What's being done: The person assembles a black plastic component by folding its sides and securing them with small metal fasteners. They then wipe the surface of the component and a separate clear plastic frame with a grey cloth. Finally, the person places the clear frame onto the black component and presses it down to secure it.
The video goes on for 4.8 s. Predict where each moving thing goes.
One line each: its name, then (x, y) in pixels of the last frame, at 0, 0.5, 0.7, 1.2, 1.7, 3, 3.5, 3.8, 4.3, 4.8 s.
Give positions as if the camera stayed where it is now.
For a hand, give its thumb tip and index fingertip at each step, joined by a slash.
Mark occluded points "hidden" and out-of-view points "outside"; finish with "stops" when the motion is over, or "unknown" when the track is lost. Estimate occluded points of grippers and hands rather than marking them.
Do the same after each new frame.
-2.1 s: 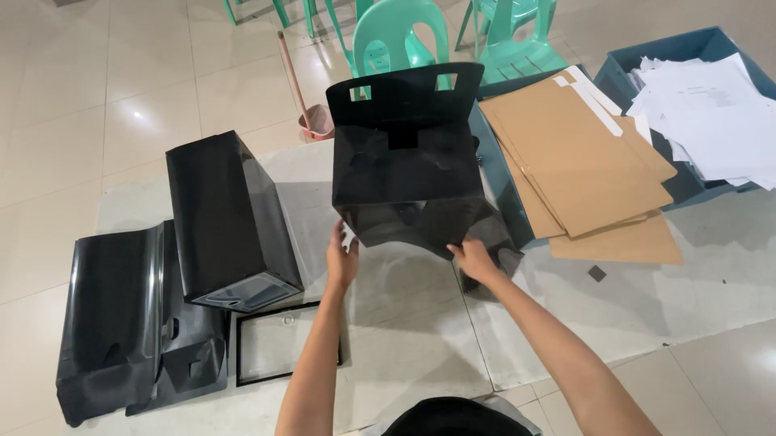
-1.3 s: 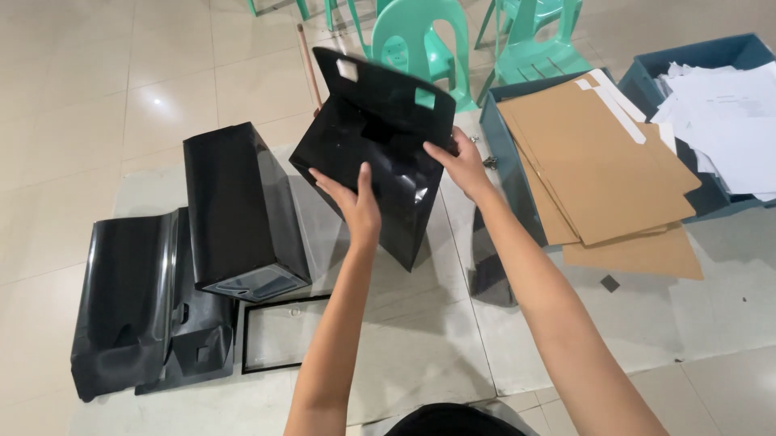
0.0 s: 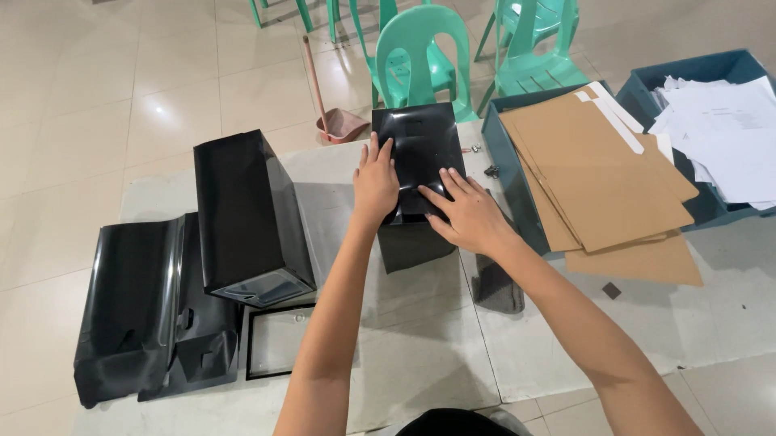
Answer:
left hand: (392, 164)/(389, 139) (398, 166)/(395, 147) (405, 193)/(396, 181) (405, 220)/(399, 202) (398, 213)/(394, 199) (405, 191)/(387, 186) (398, 189)/(390, 181) (395, 190)/(386, 177) (398, 184)/(366, 171) (384, 183)/(384, 171)
right hand: (429, 216)/(422, 187) (439, 188)/(445, 174) (438, 194)/(438, 179) (423, 221)/(412, 191) (416, 223)/(410, 199) (416, 228)/(407, 203) (412, 230)/(402, 207) (410, 232)/(402, 209) (422, 219)/(413, 196) (432, 209)/(448, 161)

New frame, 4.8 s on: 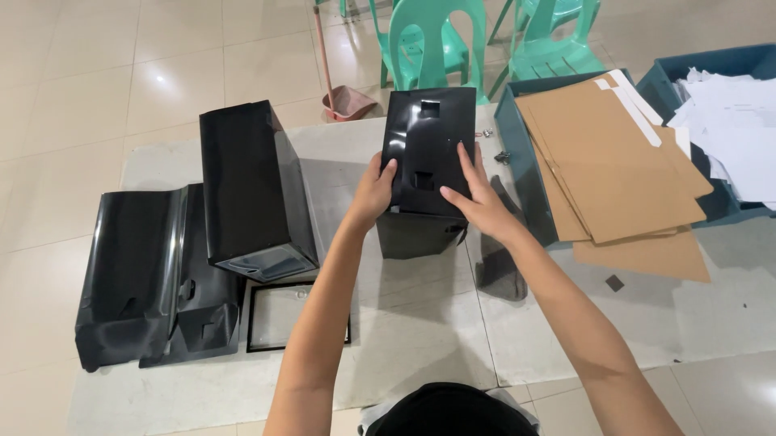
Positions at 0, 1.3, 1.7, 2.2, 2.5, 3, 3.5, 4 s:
black plastic folding box: (428, 167) (432, 169) (438, 172) (438, 172) (439, 169) (437, 168) (434, 185) (409, 189)
left hand: (395, 162)/(394, 151) (406, 172)/(390, 145) (411, 174)/(394, 149) (413, 174)/(398, 142) (423, 181)/(396, 140) (414, 176)/(387, 139) (406, 179)/(407, 148) (412, 157)/(419, 133)
right hand: (442, 190)/(460, 142) (421, 201)/(439, 152) (419, 203)/(426, 177) (420, 205)/(427, 177) (428, 185)/(455, 131) (465, 161)/(481, 135) (473, 150)/(511, 111) (455, 164)/(470, 130)

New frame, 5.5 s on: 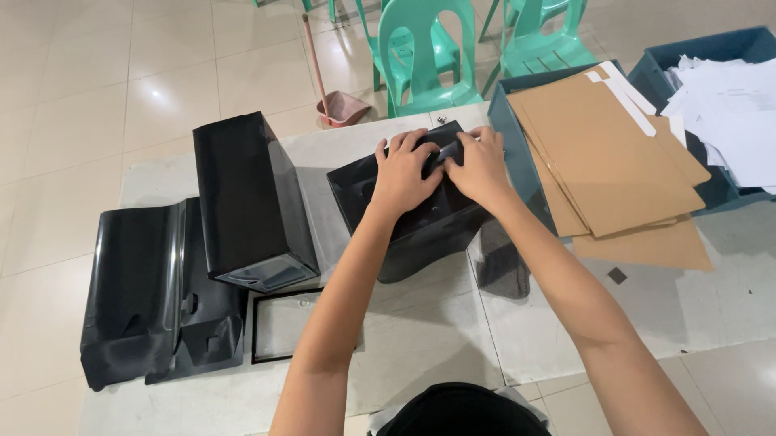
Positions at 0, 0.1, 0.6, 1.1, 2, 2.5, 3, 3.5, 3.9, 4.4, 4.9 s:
left hand: (439, 174)/(436, 150) (442, 176)/(433, 145) (451, 192)/(436, 152) (453, 196)/(432, 160) (426, 179)/(435, 159) (437, 182)/(437, 157) (441, 178)/(437, 160) (439, 170)/(436, 152) (431, 168)/(431, 157) (433, 171)/(429, 160) (426, 166)/(421, 150)
right hand: (448, 162)/(462, 132) (449, 162)/(459, 135) (467, 141)/(468, 143) (459, 141)/(457, 151) (429, 178)/(446, 165) (437, 169)/(454, 160) (446, 172)/(449, 160) (452, 166)/(478, 147) (478, 130)/(477, 143) (453, 142)/(476, 145) (459, 138)/(464, 148)

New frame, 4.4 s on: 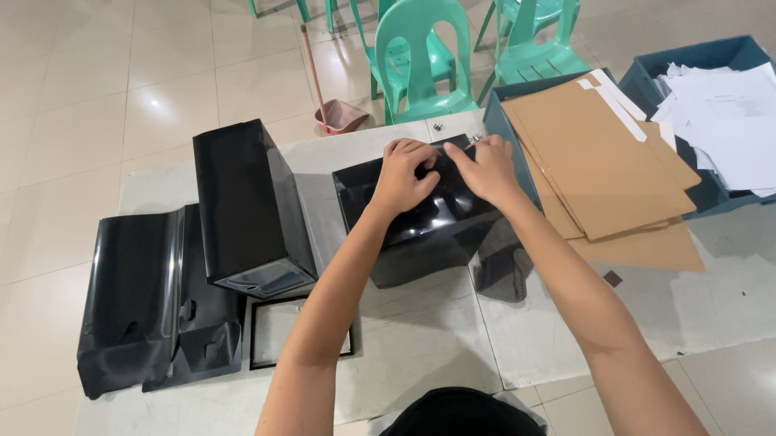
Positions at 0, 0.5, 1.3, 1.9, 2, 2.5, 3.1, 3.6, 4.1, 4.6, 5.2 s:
left hand: (433, 176)/(428, 165) (425, 171)/(420, 156) (425, 166)/(419, 158) (423, 162)/(416, 158) (423, 161)/(416, 156) (423, 159)/(417, 152) (428, 161)/(422, 156) (434, 169)/(428, 153) (434, 165)/(426, 153) (431, 159)/(427, 159) (424, 156)/(406, 140)
right hand: (451, 147)/(474, 150) (458, 143)/(462, 153) (444, 167)/(451, 130) (443, 169)/(446, 131) (443, 169)/(445, 132) (442, 171)/(449, 116) (443, 173)/(435, 141) (444, 169)/(437, 148) (437, 156)/(440, 151) (439, 153)/(456, 139) (441, 159)/(445, 151)

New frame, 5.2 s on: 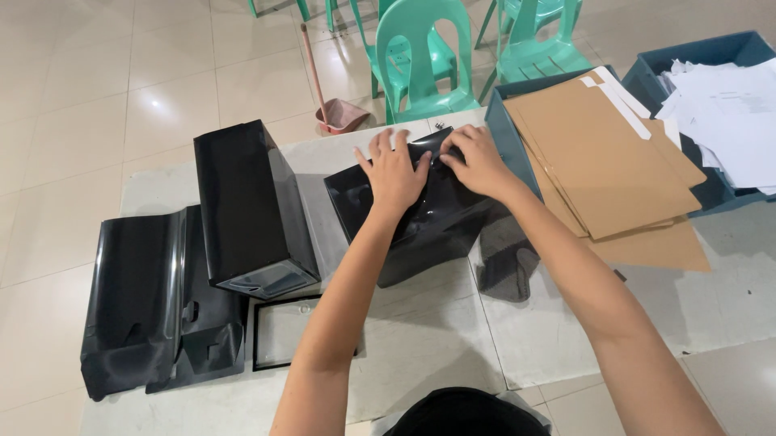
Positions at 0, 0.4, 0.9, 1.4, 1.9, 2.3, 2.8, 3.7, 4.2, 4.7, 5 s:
black plastic folding box: (412, 205) (415, 207) (420, 203) (415, 208) (390, 118) (411, 139) (409, 175) (417, 186) (452, 136) (390, 173) (385, 168)
grey cloth: (504, 257) (504, 257) (504, 257) (504, 257) (504, 257) (504, 257) (504, 257) (504, 257) (504, 257) (504, 257) (512, 235)
left hand: (427, 156)/(408, 140) (429, 157)/(399, 153) (359, 161)/(332, 147) (324, 175)/(350, 171) (318, 151)/(328, 130) (381, 217)/(351, 174) (389, 242)/(352, 203) (353, 185)/(350, 182) (416, 232)/(378, 202) (413, 238)/(376, 204) (376, 227)/(351, 193)
right hand: (444, 159)/(448, 151) (444, 151)/(458, 124) (466, 152)/(463, 135) (474, 158)/(456, 165) (501, 135)/(479, 121) (455, 199)/(469, 162) (446, 207)/(475, 163) (460, 213)/(483, 207) (456, 168)/(473, 168) (407, 224)/(406, 228) (480, 248)/(493, 228)

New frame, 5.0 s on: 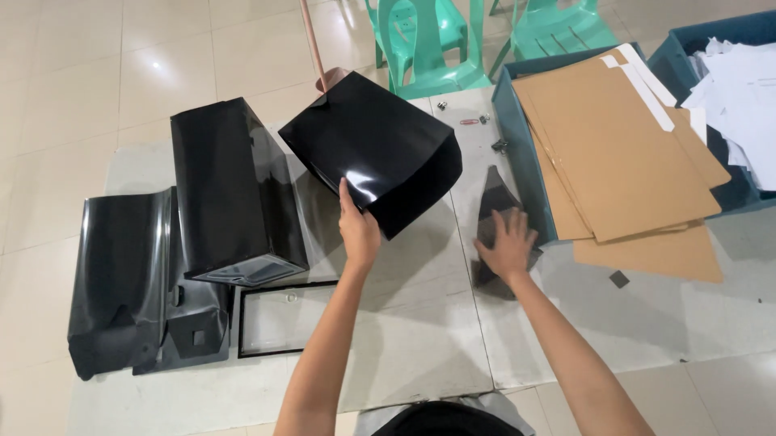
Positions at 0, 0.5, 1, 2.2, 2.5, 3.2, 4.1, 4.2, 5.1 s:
black plastic folding box: (373, 151) (382, 141) (396, 151) (392, 135) (414, 172) (415, 189) (421, 238) (430, 235) (389, 229)
grey cloth: (501, 230) (435, 200) hidden (458, 200) (535, 195) (497, 242) hidden hidden (482, 224)
left hand: (363, 213)/(338, 177) (382, 220)/(357, 183) (372, 242)/(364, 219) (344, 195)/(329, 169) (345, 200)/(345, 184) (383, 208)/(364, 187) (391, 223)/(358, 205) (402, 230)/(372, 208) (357, 275)/(331, 259)
right hand: (474, 237)/(489, 217) (434, 222)/(438, 208) (398, 250)/(399, 234) (482, 189)/(484, 181) (586, 170)/(599, 168) (498, 171)/(499, 170) (494, 190)/(495, 161) (490, 184)/(495, 158) (478, 254)/(481, 237)

